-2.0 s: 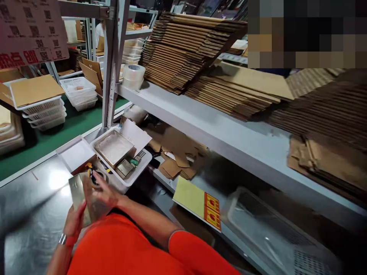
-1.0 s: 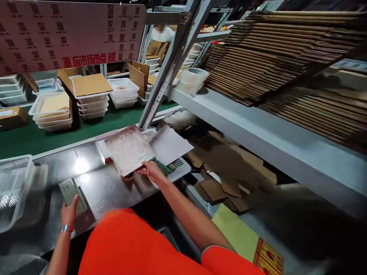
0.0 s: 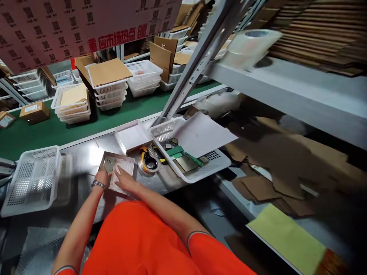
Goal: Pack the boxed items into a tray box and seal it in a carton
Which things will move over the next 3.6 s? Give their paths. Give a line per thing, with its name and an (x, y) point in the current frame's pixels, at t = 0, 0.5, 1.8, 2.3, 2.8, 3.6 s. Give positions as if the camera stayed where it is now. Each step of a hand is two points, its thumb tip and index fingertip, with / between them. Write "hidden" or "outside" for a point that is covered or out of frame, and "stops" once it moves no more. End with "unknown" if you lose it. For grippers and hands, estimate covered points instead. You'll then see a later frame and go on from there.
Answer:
square gold and orange box: (186, 163) (186, 163) (169, 159) (121, 173) (119, 175) (122, 175)
right hand: (116, 184)/(113, 171) (118, 183)/(113, 174) (156, 170)/(157, 150) (125, 180)/(117, 163) (125, 185)/(117, 168) (124, 185)/(116, 167)

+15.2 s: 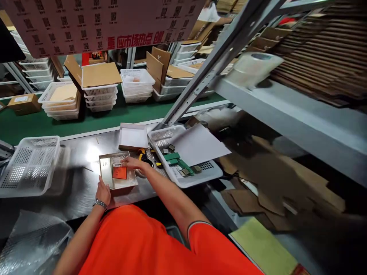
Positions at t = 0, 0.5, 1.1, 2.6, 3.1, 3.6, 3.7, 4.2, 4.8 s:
long gold HR box: (106, 173) (106, 173) (106, 173) (107, 169) (110, 169) (113, 153) (109, 154) (115, 160) (113, 155)
square gold and orange box: (119, 171) (120, 164) (119, 162) (114, 178) stops
left hand: (106, 185)/(100, 176) (109, 185)/(104, 176) (108, 186)/(102, 177) (111, 181)/(104, 170) (125, 169)/(126, 156) (109, 160)/(104, 145) (106, 161)/(98, 148) (110, 168)/(106, 154) (113, 163)/(114, 150)

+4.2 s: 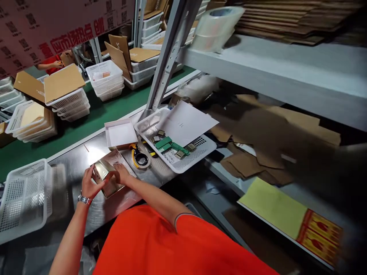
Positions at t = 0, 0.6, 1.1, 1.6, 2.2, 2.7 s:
long gold HR box: (102, 172) (102, 163) (103, 164) (103, 164) (103, 165) (102, 167)
left hand: (103, 178)/(95, 165) (108, 169)/(105, 156) (108, 170)/(105, 158) (112, 171)/(107, 159) (111, 174)/(107, 161) (111, 176)/(104, 162)
right hand: (115, 179)/(112, 172) (118, 184)/(122, 180) (119, 187)/(126, 186) (117, 184)/(120, 183) (129, 180)/(123, 176) (181, 157)/(188, 148)

